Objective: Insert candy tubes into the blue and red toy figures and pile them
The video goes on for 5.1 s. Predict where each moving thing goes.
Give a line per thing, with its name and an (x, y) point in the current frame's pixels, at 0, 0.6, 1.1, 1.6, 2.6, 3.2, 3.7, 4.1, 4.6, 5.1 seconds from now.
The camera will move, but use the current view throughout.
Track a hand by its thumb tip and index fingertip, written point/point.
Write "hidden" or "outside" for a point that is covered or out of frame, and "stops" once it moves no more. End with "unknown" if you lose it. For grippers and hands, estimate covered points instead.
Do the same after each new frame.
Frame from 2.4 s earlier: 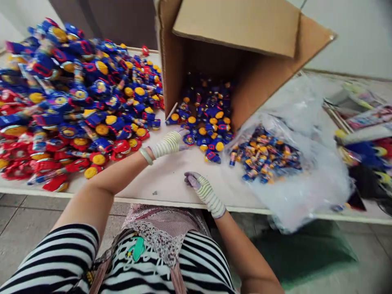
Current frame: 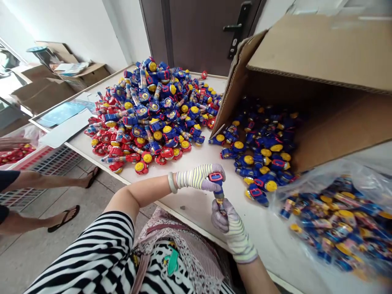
blue toy figure: (216, 183) (210, 180) (203, 155) hidden hidden hidden hidden hidden hidden hidden
candy tube: (222, 207) (219, 207) (215, 175) hidden hidden hidden hidden hidden hidden hidden
blue toy figure: hidden hidden hidden hidden (225, 188) (225, 197) (197, 136) hidden hidden hidden
candy tube: hidden hidden hidden hidden (241, 212) (235, 219) (217, 141) hidden hidden hidden
blue toy figure: hidden hidden hidden hidden (255, 205) (255, 205) (255, 205) (255, 205) (251, 209) (230, 193)
left hand: (222, 188)/(221, 180) (217, 185)/(217, 179) (209, 150)/(204, 144) (227, 172)/(231, 163) (234, 194)/(233, 185) (234, 201)/(231, 193) (207, 137)/(202, 125) (207, 123)/(206, 116) (250, 217)/(255, 205) (233, 190)/(234, 184)
right hand: (222, 195)/(213, 206) (221, 193)/(208, 203) (221, 196)/(218, 189) (236, 219)/(231, 211) (232, 207)/(235, 199) (226, 212)/(227, 215) (243, 215)/(238, 205) (238, 224)/(231, 217) (280, 211)/(289, 209) (243, 218)/(244, 213)

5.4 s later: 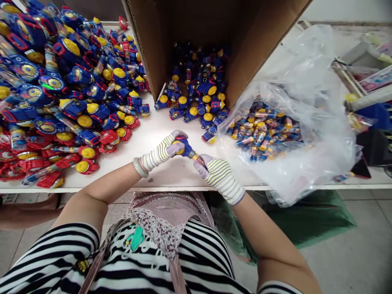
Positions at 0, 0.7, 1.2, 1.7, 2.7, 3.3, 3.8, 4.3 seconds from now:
blue toy figure: (183, 147) (148, 113) hidden hidden hidden hidden hidden hidden
candy tube: (200, 162) (171, 122) hidden hidden hidden hidden hidden hidden
blue toy figure: (209, 136) (209, 136) (209, 136) (191, 146) (176, 137) (170, 139) (172, 139) (160, 137)
candy tube: hidden hidden hidden hidden (213, 159) (180, 160) (180, 163) (168, 157)
left hand: (185, 145)/(186, 139) (149, 108)/(147, 101) (181, 115)/(182, 109) (197, 143)/(194, 139) (182, 137)/(182, 128) (179, 140)/(170, 127) (180, 143)/(172, 128) (170, 142)/(164, 127)
right hand: (193, 162)/(196, 164) (191, 154)/(188, 148) (201, 163)/(196, 161) (244, 145)/(239, 142) (211, 160)/(208, 156) (181, 153)/(173, 164) (179, 153)/(175, 164) (167, 153)/(167, 163)

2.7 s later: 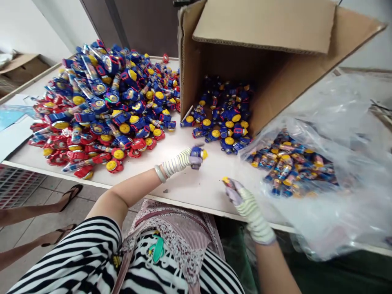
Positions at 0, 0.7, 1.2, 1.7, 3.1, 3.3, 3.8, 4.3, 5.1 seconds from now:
blue toy figure: (197, 156) (191, 157) (193, 157) (183, 153) hidden hidden hidden hidden hidden
candy tube: (229, 185) (198, 179) (197, 181) (187, 173) hidden hidden hidden hidden hidden
blue toy figure: hidden hidden hidden hidden (192, 150) (206, 168) (216, 173) (200, 168) (198, 167)
candy tube: hidden hidden hidden hidden hidden hidden (224, 183) (212, 182) (205, 188)
left hand: (203, 157)/(203, 149) (201, 160)/(193, 146) (201, 162)/(195, 147) (192, 160)/(187, 145) (198, 154)/(194, 143) (200, 163)/(196, 155) (224, 174)/(218, 166) (204, 162)/(204, 161) (206, 165)/(204, 160)
right hand: (227, 185)/(223, 180) (200, 172)/(190, 181) (197, 171)/(191, 181) (186, 169)/(184, 179) (273, 173)/(281, 174) (261, 176)/(268, 175) (220, 180)/(219, 175) (205, 182)/(206, 179) (207, 179)/(200, 187)

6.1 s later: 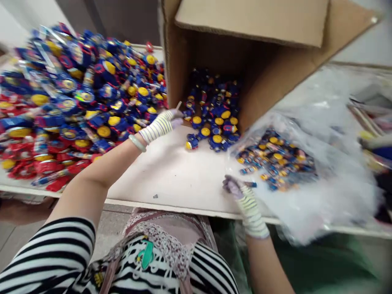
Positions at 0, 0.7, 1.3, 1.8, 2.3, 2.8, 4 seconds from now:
blue toy figure: (192, 142) (185, 152) (185, 166) (170, 149) hidden hidden hidden
candy tube: (247, 185) (236, 179) (196, 188) (185, 167) hidden hidden hidden
blue toy figure: hidden hidden hidden hidden (201, 133) (195, 152) (191, 165)
left hand: (180, 110)/(176, 100) (183, 145)/(187, 142) (189, 165)/(191, 153) (170, 143)/(168, 130) (180, 113)/(177, 106) (196, 156)/(201, 144) (197, 170)/(193, 161)
right hand: (228, 179)/(224, 175) (225, 179)/(224, 172) (195, 175)/(188, 181) (193, 176)/(188, 172) (205, 179)/(201, 177) (244, 175)/(239, 168) (194, 183)/(194, 183)

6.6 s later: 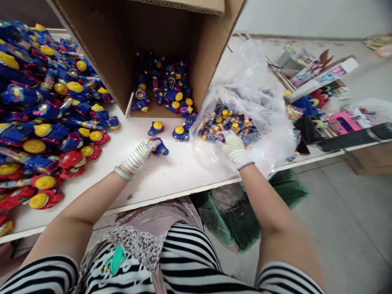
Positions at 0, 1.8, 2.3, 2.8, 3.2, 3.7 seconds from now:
blue toy figure: (158, 147) (153, 156) hidden hidden hidden hidden
candy tube: (220, 137) (165, 175) hidden hidden hidden hidden
blue toy figure: (156, 128) (156, 128) (156, 128) (156, 139) (152, 149) (148, 149)
candy tube: hidden hidden hidden (216, 156) (171, 162) (171, 159)
left hand: (162, 139)/(162, 142) (158, 154)/(154, 144) unknown
right hand: (216, 142)/(215, 136) (160, 167)/(157, 176) (229, 144)/(230, 137) (210, 156)/(208, 153) (167, 164)/(167, 158) (170, 161)/(172, 155)

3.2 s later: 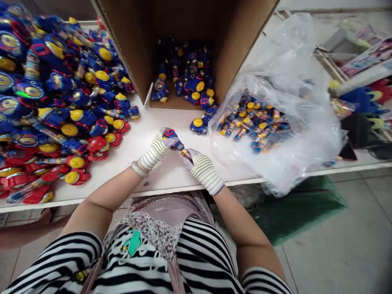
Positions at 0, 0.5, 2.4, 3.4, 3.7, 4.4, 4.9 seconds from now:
blue toy figure: hidden hidden (163, 128) (169, 143) (164, 145) hidden hidden
blue toy figure: (198, 126) (198, 126) (198, 126) (198, 126) (198, 126) (198, 126) (181, 138)
left hand: (178, 138)/(173, 133) (177, 136)/(171, 135) (169, 125)/(165, 118) (176, 143)/(175, 131) (173, 143)/(170, 135) unknown
right hand: (182, 157)/(182, 151) (185, 153)/(187, 148) (241, 133)/(240, 131) (179, 149)/(173, 162) (172, 156)/(172, 167) (224, 131)/(233, 122) (200, 149)/(199, 144)

